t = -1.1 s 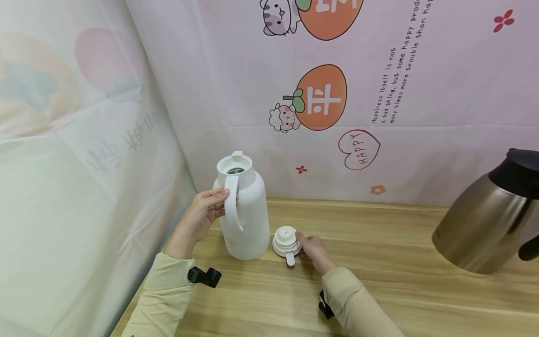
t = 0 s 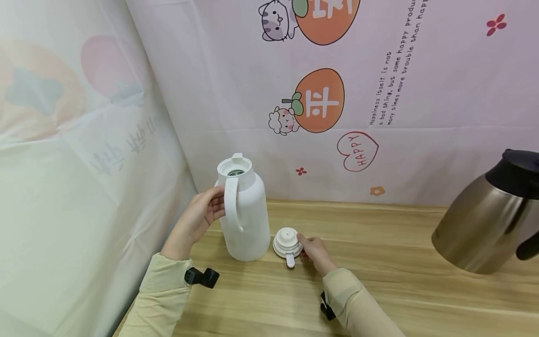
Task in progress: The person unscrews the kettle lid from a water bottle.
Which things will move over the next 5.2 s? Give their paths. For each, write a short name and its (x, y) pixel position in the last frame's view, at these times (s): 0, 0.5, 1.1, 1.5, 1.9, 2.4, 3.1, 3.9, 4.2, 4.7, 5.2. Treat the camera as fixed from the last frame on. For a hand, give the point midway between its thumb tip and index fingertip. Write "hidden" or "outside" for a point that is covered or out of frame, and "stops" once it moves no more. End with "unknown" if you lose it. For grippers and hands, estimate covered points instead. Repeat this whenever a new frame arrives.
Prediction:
white thermos lid: (288, 243) (309, 252) stops
steel kettle with black handle: (487, 217) (487, 217) (487, 217) (487, 217) (487, 217) (487, 217) (487, 217) (488, 216) (488, 215) (487, 216) (455, 216)
black kettle lid: (526, 160) (526, 160) (526, 160) (526, 160) (526, 160) (526, 160) (526, 160) (529, 161) (530, 161) (528, 162) (495, 161)
left hand: (231, 191) (226, 189) (207, 181) (227, 180) (261, 189) (307, 212) (341, 229) (350, 243) (344, 236) (353, 222) (390, 203)
right hand: (307, 239) (310, 240) (320, 238) (337, 234) (350, 230) (384, 219) (469, 191) unknown

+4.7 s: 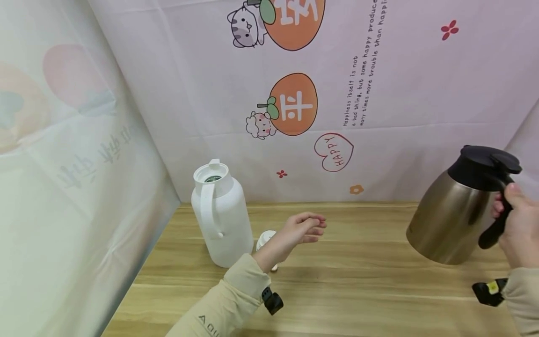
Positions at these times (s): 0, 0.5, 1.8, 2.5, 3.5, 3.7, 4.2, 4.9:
steel kettle with black handle: (455, 209) (426, 211) (359, 228) (342, 236) (336, 239) stops
black kettle lid: (489, 156) (461, 157) (375, 174) (358, 182) (352, 186) stops
left hand: (329, 221) (362, 201) (363, 178) (373, 187) (376, 196) (376, 196) (378, 195) (369, 191)
right hand: (510, 186) (487, 186) (395, 212) (373, 221) (369, 223) (368, 224) (369, 228) (370, 230)

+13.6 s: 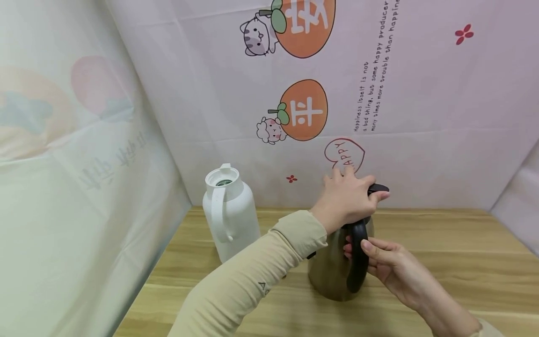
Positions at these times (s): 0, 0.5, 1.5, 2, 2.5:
left hand: (386, 187) (383, 186) (377, 184) (379, 202) (380, 196)

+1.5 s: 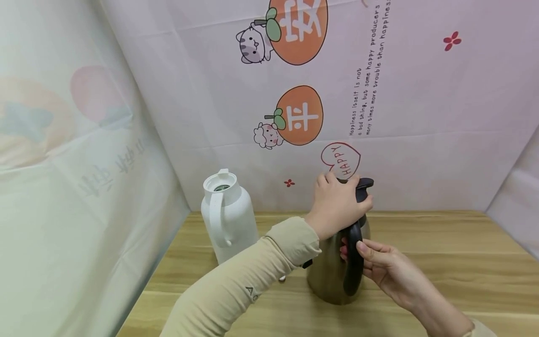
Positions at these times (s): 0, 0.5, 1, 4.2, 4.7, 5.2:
left hand: (372, 186) (374, 204) (375, 198) (363, 194) (366, 199) (362, 199)

